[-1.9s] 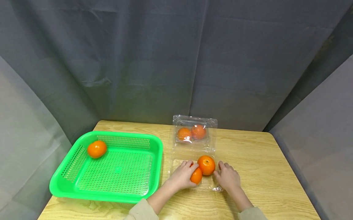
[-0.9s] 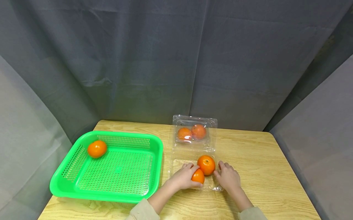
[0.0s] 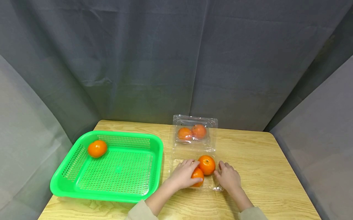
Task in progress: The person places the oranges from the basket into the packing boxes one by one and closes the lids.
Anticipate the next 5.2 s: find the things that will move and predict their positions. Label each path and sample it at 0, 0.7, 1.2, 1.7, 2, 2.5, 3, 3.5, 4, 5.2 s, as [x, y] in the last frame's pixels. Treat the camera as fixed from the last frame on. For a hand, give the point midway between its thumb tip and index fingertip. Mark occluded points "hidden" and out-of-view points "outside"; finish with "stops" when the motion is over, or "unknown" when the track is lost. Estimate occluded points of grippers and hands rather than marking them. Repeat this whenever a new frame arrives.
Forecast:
left hand: [205, 169] [185, 154] [162, 144] [139, 140] [129, 141] [118, 143] [114, 143] [113, 143] [111, 145] [111, 147]

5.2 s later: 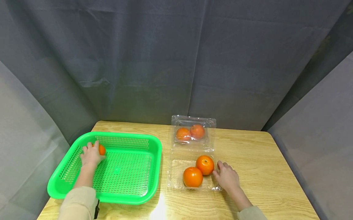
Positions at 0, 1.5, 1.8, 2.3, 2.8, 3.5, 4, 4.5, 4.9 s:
orange: [98, 151] [125, 139] [134, 138] [148, 140] [160, 144] [173, 150] [179, 154] [181, 158] [182, 159]
left hand: [109, 148] [136, 138] [144, 137] [157, 139] [168, 143] [183, 149] [189, 154] [191, 158] [191, 160]

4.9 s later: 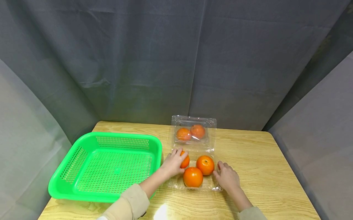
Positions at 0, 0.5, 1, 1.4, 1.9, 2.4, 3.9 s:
left hand: [191, 160] [192, 163] [192, 164] [191, 164] [197, 156] [185, 132] [177, 126]

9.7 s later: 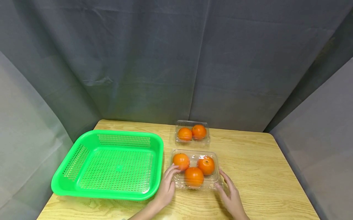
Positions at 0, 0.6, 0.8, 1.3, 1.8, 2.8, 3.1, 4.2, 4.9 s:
left hand: [182, 175] [174, 171] [175, 174] [176, 182] [176, 183] [177, 183] [176, 178] [188, 173] [192, 174]
right hand: [222, 175] [224, 176] [225, 176] [222, 186] [222, 187] [222, 187] [221, 186] [218, 176] [213, 178]

